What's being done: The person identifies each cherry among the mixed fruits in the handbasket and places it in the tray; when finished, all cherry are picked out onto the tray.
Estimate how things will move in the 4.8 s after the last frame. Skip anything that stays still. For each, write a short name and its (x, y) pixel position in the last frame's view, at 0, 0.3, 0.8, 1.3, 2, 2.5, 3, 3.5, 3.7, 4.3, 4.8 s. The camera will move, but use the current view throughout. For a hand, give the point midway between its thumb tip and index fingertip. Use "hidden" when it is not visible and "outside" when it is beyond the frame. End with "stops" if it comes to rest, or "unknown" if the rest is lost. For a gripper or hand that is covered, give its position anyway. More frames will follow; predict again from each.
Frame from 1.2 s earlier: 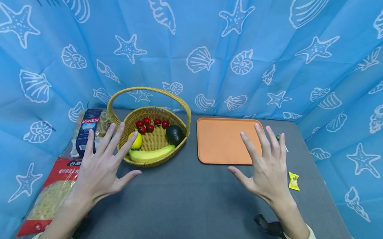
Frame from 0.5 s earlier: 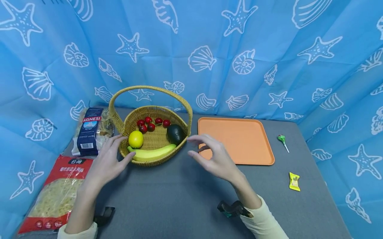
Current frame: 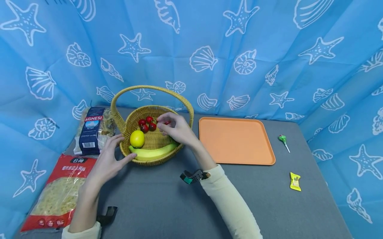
red cherry: (153, 127) (152, 127) (151, 127) (152, 128) (199, 135) (208, 124) stops
right hand: (160, 124) (152, 122) (152, 128) (152, 128) (200, 136) (210, 124) (209, 121) (211, 122) (208, 124) (170, 135) (149, 126)

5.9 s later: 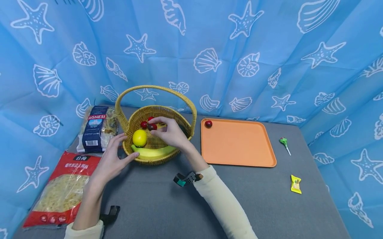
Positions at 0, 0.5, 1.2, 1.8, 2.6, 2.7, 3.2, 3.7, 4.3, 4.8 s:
red cherry: (152, 127) (191, 140) (220, 124) stops
red cherry: (163, 121) (163, 121) (163, 121) (163, 121) (163, 121) (163, 121) (163, 121) (159, 121) (153, 124) (169, 136)
right hand: (154, 128) (193, 141) (222, 125) (222, 123) (205, 130) (197, 132) (162, 123) (158, 121) (153, 125) (171, 138)

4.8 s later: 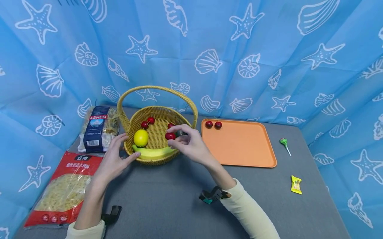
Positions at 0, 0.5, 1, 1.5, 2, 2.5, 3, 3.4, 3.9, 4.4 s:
red cherry: (170, 136) (225, 125) stops
right hand: (172, 138) (225, 126) (230, 125) (230, 125) (229, 127) (193, 137) (155, 128) (153, 126) (155, 130) (156, 140)

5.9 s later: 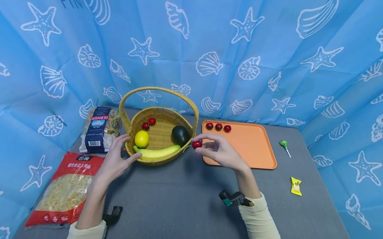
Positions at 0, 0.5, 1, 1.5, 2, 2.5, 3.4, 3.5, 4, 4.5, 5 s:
red cherry: (197, 144) (212, 141) stops
red cherry: (152, 121) (152, 121) (152, 121) (152, 121) (152, 121) (152, 121) (153, 128) (153, 128) (160, 132) (197, 149) (220, 142)
right hand: (198, 146) (213, 141) (211, 140) (212, 138) (181, 139) (155, 122) (156, 129) (155, 130) (160, 134) (197, 151) (221, 142)

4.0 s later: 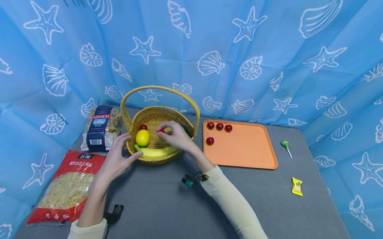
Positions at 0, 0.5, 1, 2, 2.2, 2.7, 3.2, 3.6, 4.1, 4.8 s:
red cherry: (161, 131) (198, 149) (221, 142) stops
red cherry: (143, 127) (143, 127) (143, 127) (143, 127) (143, 127) (143, 127) (143, 127) (141, 127) (149, 118) (207, 143)
right hand: (161, 133) (199, 150) (222, 141) (218, 139) (205, 141) (166, 132) (151, 122) (145, 124) (154, 118) (209, 143)

